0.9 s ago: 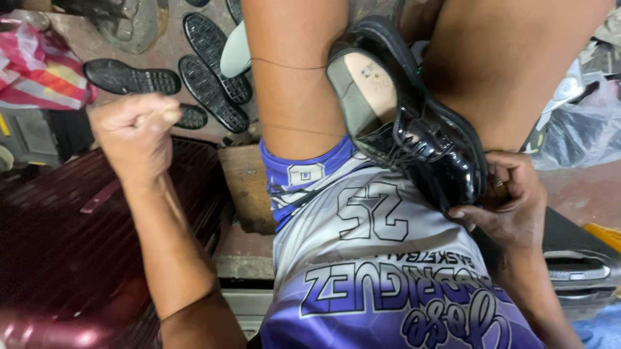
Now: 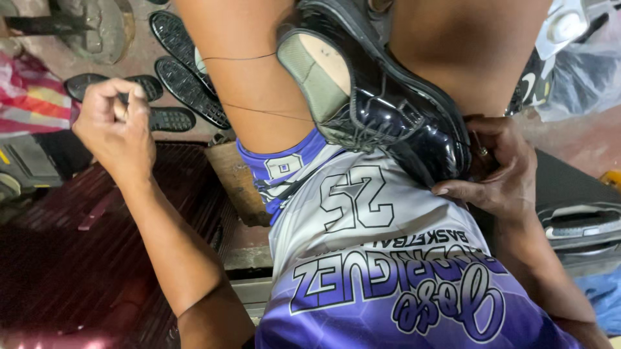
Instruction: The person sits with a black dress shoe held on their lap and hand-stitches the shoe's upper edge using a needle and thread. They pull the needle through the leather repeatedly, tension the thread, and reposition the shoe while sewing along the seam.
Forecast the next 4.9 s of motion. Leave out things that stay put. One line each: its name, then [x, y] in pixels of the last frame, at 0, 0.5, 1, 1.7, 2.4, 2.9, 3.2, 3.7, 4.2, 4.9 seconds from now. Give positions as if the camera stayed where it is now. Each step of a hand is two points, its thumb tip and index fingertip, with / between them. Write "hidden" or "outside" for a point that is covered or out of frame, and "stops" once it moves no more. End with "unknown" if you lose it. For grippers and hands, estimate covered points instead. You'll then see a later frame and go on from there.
black dress shoe: [378, 97] [380, 102] [373, 98] [364, 92] [364, 89] [360, 86] [364, 83] [357, 84] [353, 83] [371, 98]
stitching awl needle: [481, 150] [483, 150] [475, 155] [465, 164] [454, 174] [455, 175] [457, 172] [447, 174] [458, 170] [472, 165]
black sewing thread: [262, 111] [242, 117] [249, 108] [293, 103] [293, 103] [293, 103] [293, 103] [293, 103] [293, 103] [278, 132]
left hand: [140, 84]/[137, 89] [309, 130]/[294, 103] [136, 63]/[106, 71] [417, 200]/[467, 151] [418, 196]/[470, 144] [420, 197]/[465, 141] [424, 196]/[466, 142] [415, 195]/[459, 146] [428, 169]/[446, 145] [244, 122]/[243, 126]
right hand: [436, 191]/[468, 129] [438, 189]/[468, 127] [433, 195]/[462, 134] [535, 162]/[525, 156] [473, 193]/[466, 172] [482, 201]/[470, 177] [484, 189]/[466, 170] [479, 192]/[460, 171] [451, 176]/[461, 175] [467, 177]/[478, 163]

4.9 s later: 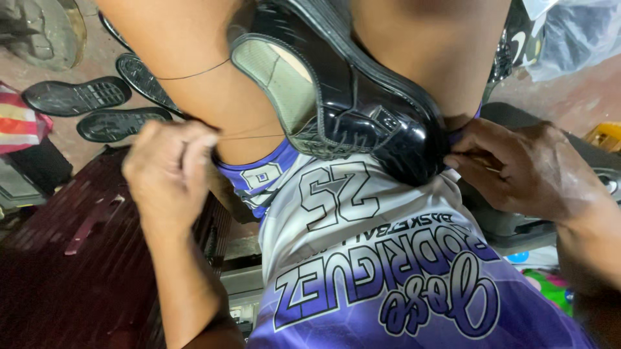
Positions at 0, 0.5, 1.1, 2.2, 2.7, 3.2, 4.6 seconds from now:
black dress shoe: [342, 95] [341, 94] [341, 94] [320, 98] [323, 99] [318, 102] [387, 111]
stitching awl needle: [458, 152] [464, 160] [457, 166] [436, 166] [431, 169] hidden [498, 161]
black sewing thread: [247, 138] [259, 143] [270, 97] [215, 112] [223, 122] [222, 122] [282, 134]
left hand: [206, 134]/[206, 138] [252, 147]/[242, 141] [255, 103]/[261, 110] [347, 149]/[348, 133] [354, 150]/[355, 132] [347, 148]/[351, 129] [469, 180]/[487, 168]
right hand: [453, 166]/[464, 150] [473, 170]/[477, 160] [463, 179]/[471, 162] [436, 178]/[449, 166] [430, 179]/[444, 168] [448, 180]/[450, 165] [475, 180]/[523, 160]

